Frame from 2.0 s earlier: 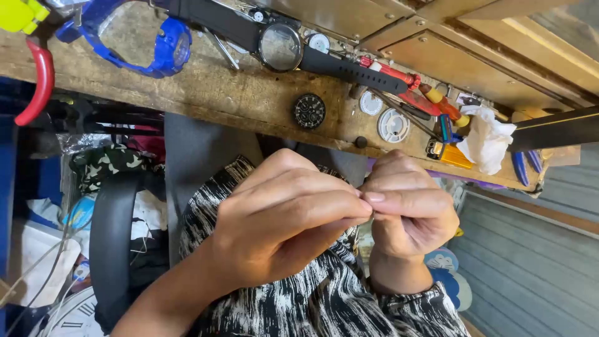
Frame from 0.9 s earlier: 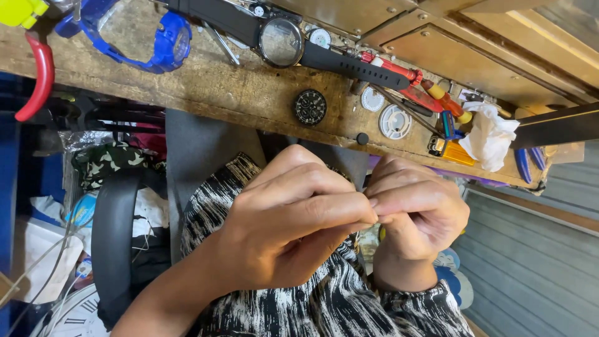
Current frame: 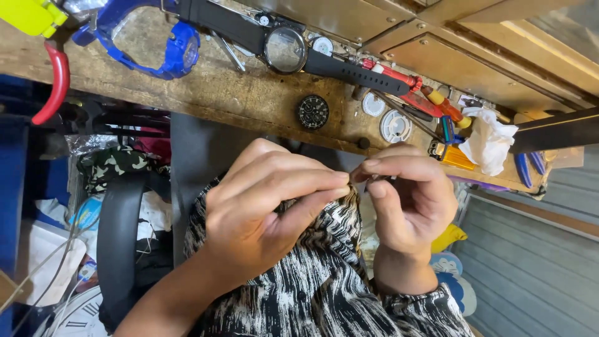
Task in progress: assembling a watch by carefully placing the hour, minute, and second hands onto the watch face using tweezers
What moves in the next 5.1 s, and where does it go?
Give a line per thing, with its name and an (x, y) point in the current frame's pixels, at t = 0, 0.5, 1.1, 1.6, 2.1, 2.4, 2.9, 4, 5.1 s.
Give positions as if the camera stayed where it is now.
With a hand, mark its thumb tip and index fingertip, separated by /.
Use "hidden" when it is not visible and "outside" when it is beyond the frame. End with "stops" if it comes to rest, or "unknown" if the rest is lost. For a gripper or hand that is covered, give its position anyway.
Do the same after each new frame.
metal tweezers: (376, 179) (373, 184) (385, 189) (387, 185) (395, 145) (410, 135) (405, 144) (389, 136) (391, 131)
left hand: (337, 188)/(342, 178) (332, 194)/(341, 185) (329, 204)/(349, 185) (357, 189)/(357, 167) (326, 124)/(310, 96) (327, 123)/(312, 92) (339, 134)/(324, 103) (334, 130)/(311, 87) (330, 131)/(310, 86)
right hand: (376, 182)/(376, 168) (381, 186)/(382, 172) (367, 194)/(372, 173) (366, 180)/(373, 180) (377, 137)/(376, 130) (396, 130)/(390, 116) (395, 143)/(389, 129) (376, 130)/(376, 124) (380, 126)/(378, 119)

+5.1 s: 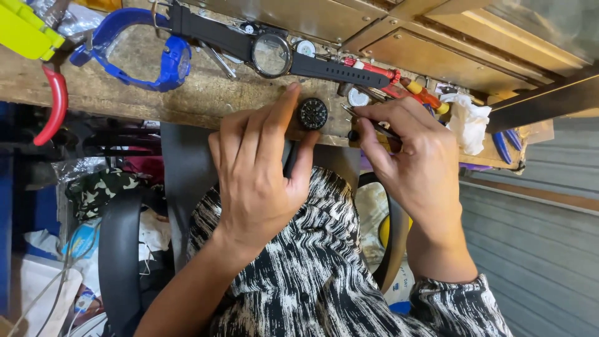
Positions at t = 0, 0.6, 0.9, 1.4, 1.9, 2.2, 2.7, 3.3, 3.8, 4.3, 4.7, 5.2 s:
metal tweezers: (373, 124) (391, 128) (366, 173) (376, 201) (384, 214) (385, 214) (403, 150) (350, 113) (340, 114) (338, 113) (335, 113) (342, 110)
small gold watch hand: hidden hidden (325, 160) (332, 189) (337, 204) (339, 205) hidden hidden (323, 113) (322, 112) (320, 112) (323, 106)
left hand: (316, 129)/(293, 89) (308, 133)/(285, 82) (244, 94)/(346, 62) (234, 120)/(389, 83) (248, 138)/(421, 110) (260, 142)/(428, 114) (316, 136)/(303, 100) (314, 137)/(313, 102) (314, 137)/(309, 107) (317, 133)/(303, 106) stops
right hand: (361, 120)/(359, 114) (372, 122)/(371, 114) (348, 175)/(345, 165) (363, 209)/(358, 191) (377, 218)/(369, 205) (378, 217)/(370, 204) (389, 150)/(388, 145) (353, 128)/(354, 115) (349, 125)/(347, 116) (346, 122)/(346, 119) (345, 125)/(343, 118) (345, 110)/(351, 114)

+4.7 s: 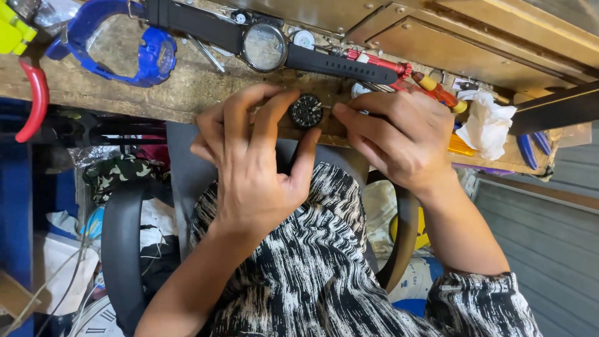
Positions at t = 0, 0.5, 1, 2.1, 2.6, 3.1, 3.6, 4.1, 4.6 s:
metal tweezers: (333, 109) (340, 106) (329, 111) (329, 113) (338, 110) (355, 114) stops
small gold watch hand: (316, 108) (319, 101) (314, 107) (314, 110) (324, 108) (342, 112) (345, 113) (342, 112) (340, 112)
left hand: (314, 130)/(296, 99) (312, 133)/(297, 102) (314, 131)/(299, 100) (314, 130)/(297, 101) (318, 127)/(299, 98) (325, 118)/(326, 106) (329, 110)/(330, 111) stops
right hand: (344, 123)/(341, 115) (343, 106)/(350, 111) (341, 128)/(332, 113) (344, 127)/(329, 114) (351, 128)/(339, 113) (363, 126)/(359, 113) (369, 130)/(362, 114) (364, 128)/(358, 113) (363, 128)/(358, 113)

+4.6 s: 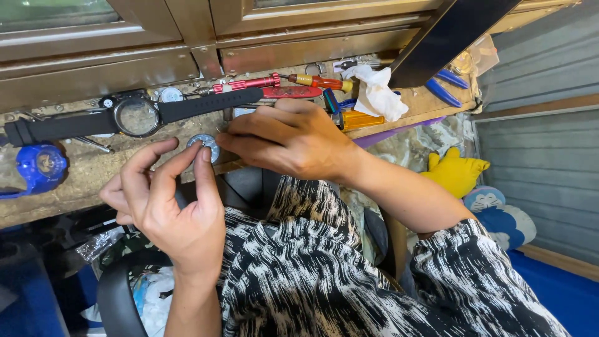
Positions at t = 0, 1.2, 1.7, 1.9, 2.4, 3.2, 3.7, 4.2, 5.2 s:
metal tweezers: (218, 142) (216, 143) (210, 145) (206, 144) (205, 145) (205, 144) (210, 132) (220, 164) (215, 168)
small gold watch hand: (203, 146) (201, 147) (189, 150) stops
left hand: (201, 145)/(200, 149) (206, 159)/(184, 143) (200, 161)/(173, 147) (202, 163)/(171, 147) (197, 163)/(168, 148) (200, 164)/(169, 149) (198, 164)/(170, 149) (196, 163)/(167, 150) (198, 163)/(172, 150)
right hand: (235, 150)/(220, 140) (232, 157)/(220, 141) (226, 147)/(216, 144) (224, 149)/(212, 146) (216, 153)/(210, 147) (215, 150)/(207, 145) (215, 134)/(213, 125) (214, 164)/(203, 153) (215, 172)/(203, 159)

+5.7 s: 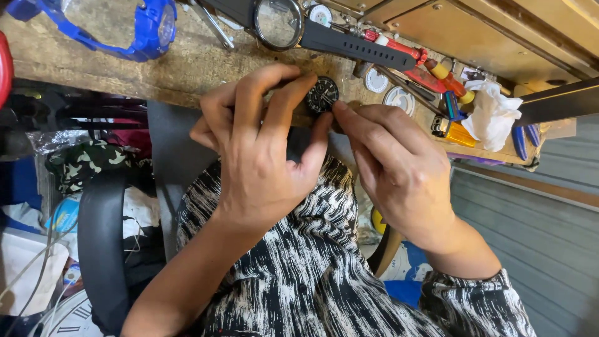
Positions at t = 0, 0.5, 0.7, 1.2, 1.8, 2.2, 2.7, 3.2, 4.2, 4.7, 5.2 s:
metal tweezers: (343, 116) (336, 108) (337, 111) (394, 126) (416, 134) (414, 123) (426, 128) (402, 130) (411, 125) (424, 125) (443, 160)
thin gold watch hand: hidden hidden hidden (343, 84) (343, 84) (343, 84) (343, 84) (343, 84) hidden hidden (434, 145)
small black putty lump: hidden hidden hidden (372, 121) (372, 121) (392, 113) hidden hidden hidden hidden hidden
left hand: (325, 111)/(313, 81) (324, 114)/(316, 87) (323, 119)/(316, 88) (330, 113)/(313, 88) (336, 109)/(317, 76) (336, 110)/(314, 71) (336, 110)/(315, 71) (333, 112)/(309, 70) (363, 111)/(366, 85) (338, 107)/(380, 97) (433, 154)/(442, 142)
right hand: (347, 130)/(339, 108) (348, 129)/(334, 109) (350, 132)/(342, 118) (394, 130)/(399, 119) (385, 138)/(408, 120) (388, 120)/(396, 109) (417, 128)/(420, 109) (399, 132)/(392, 117) (406, 127)/(402, 112) (416, 128)/(412, 109) (434, 165)/(442, 146)

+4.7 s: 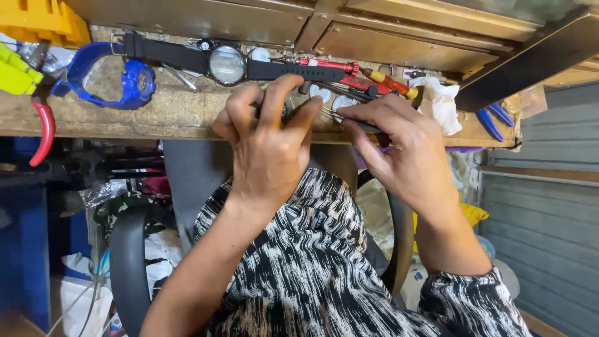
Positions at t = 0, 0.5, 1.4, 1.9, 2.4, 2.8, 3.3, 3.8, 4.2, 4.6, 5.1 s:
metal tweezers: (354, 123) (366, 145) (376, 149) (372, 146) (361, 152) (368, 165) (375, 178) (377, 182) (370, 153) (295, 120) (289, 113)
thin gold watch hand: hidden (339, 132) (342, 141) (338, 140) (339, 148) (348, 160) (355, 176) (356, 182) (340, 145) (277, 115) (275, 110)
left hand: (290, 122)/(318, 108) (332, 137)/(337, 127) (343, 154)/(348, 142) (339, 150)/(343, 140) (347, 166)/(346, 152) (359, 183)/(355, 165) (365, 198)/(367, 179) (366, 202)/(369, 186) (336, 185)/(322, 141) (266, 131)/(246, 109) (269, 124)/(252, 102)
right hand: (348, 126)/(342, 112) (358, 151)/(362, 134) (361, 149)/(363, 142) (358, 147)/(358, 143) (365, 156)/(363, 147) (374, 168)/(369, 155) (381, 179)/(377, 168) (382, 183)/(378, 174) (372, 156)/(373, 147) (307, 126)/(299, 117) (298, 123)/(293, 113)

